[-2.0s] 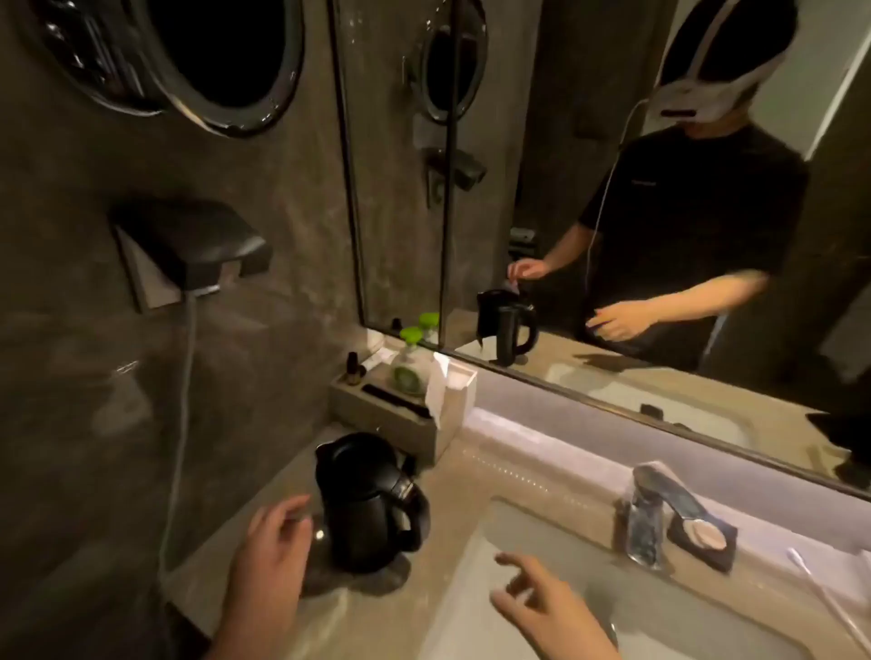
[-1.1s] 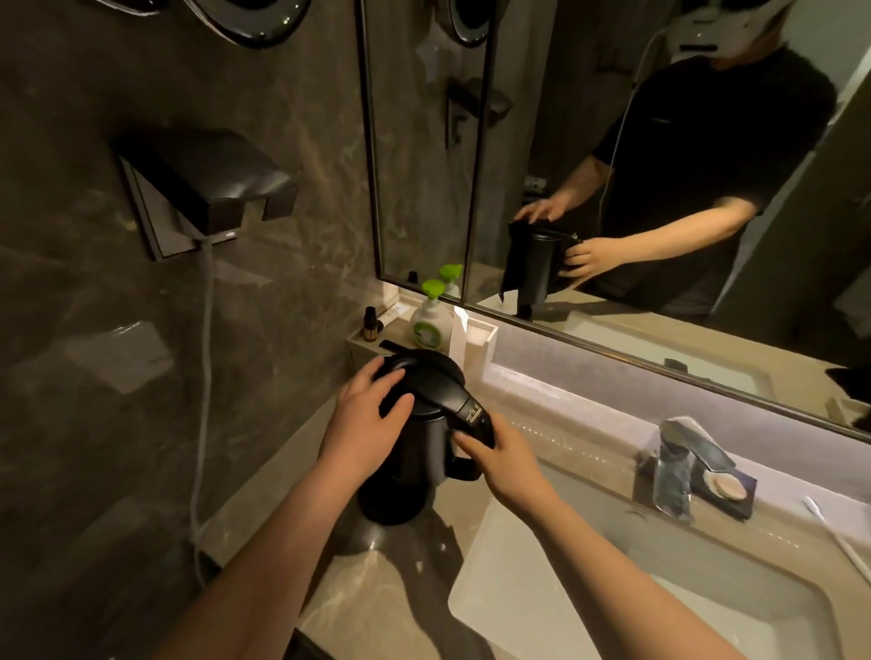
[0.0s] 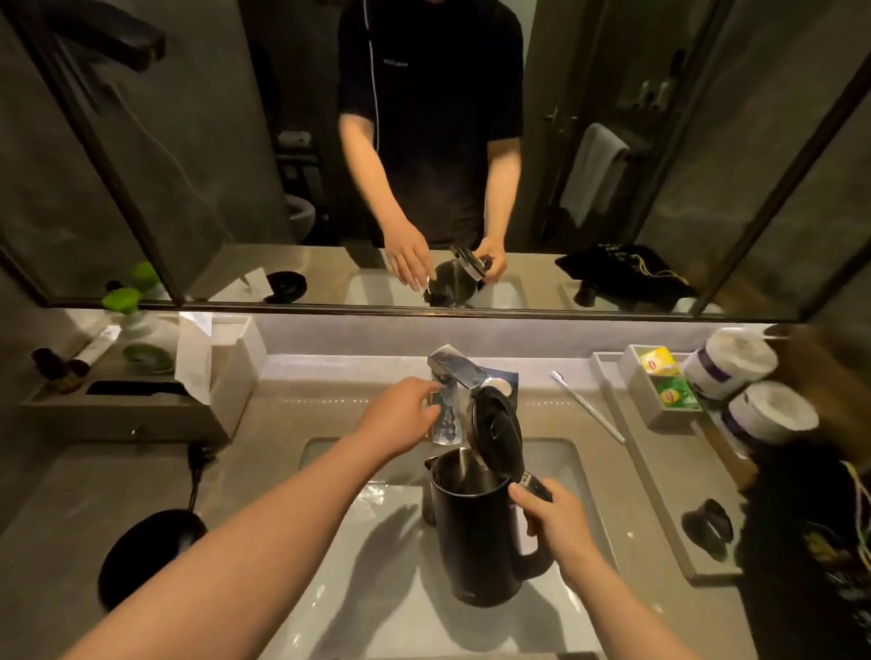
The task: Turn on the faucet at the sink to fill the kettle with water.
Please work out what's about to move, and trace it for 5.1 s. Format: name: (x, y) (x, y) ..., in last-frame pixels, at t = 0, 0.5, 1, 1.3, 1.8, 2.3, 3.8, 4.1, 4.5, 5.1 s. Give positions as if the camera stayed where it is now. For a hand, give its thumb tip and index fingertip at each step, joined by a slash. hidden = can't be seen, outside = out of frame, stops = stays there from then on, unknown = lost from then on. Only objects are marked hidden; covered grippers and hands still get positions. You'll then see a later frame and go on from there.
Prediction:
black electric kettle: (479, 524) (464, 497) (461, 492) (457, 490) stops
left hand: (437, 405)/(442, 385) (466, 384)/(468, 372) (465, 366)/(464, 363) (450, 375)/(460, 360) (443, 382)/(458, 357) (440, 386)/(456, 355) stops
right hand: (510, 490)/(519, 511) (499, 474)/(507, 486) (497, 467)/(501, 480) (491, 467)/(497, 479) (491, 469)/(493, 475) stops

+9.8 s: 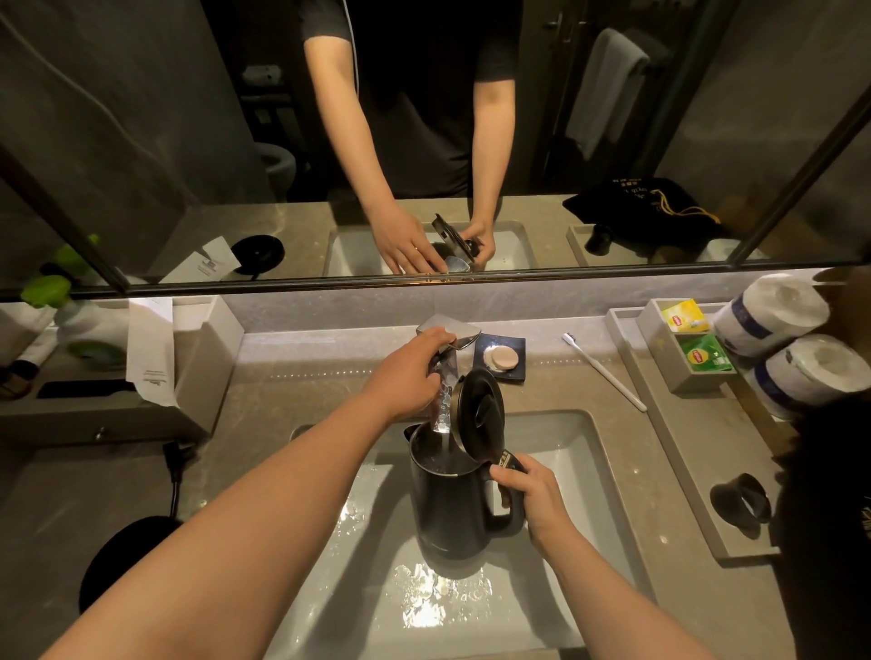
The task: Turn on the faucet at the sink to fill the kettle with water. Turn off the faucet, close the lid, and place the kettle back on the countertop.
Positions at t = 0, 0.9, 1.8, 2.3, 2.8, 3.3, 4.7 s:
black electric kettle: (452, 491) (453, 485) (453, 484) (453, 482) (456, 488) (454, 528) (169, 598)
left hand: (436, 375)/(454, 334) (433, 376)/(455, 335) (425, 363)/(456, 333) (426, 366)/(459, 335) (438, 369)/(464, 347) (435, 430)/(443, 397) (52, 587)/(74, 548)
right hand: (490, 472)/(496, 479) (490, 466)/(496, 473) (489, 468)/(499, 473) (491, 466)/(496, 470) (493, 475)/(499, 475) (490, 511)/(503, 513) (229, 547)/(249, 533)

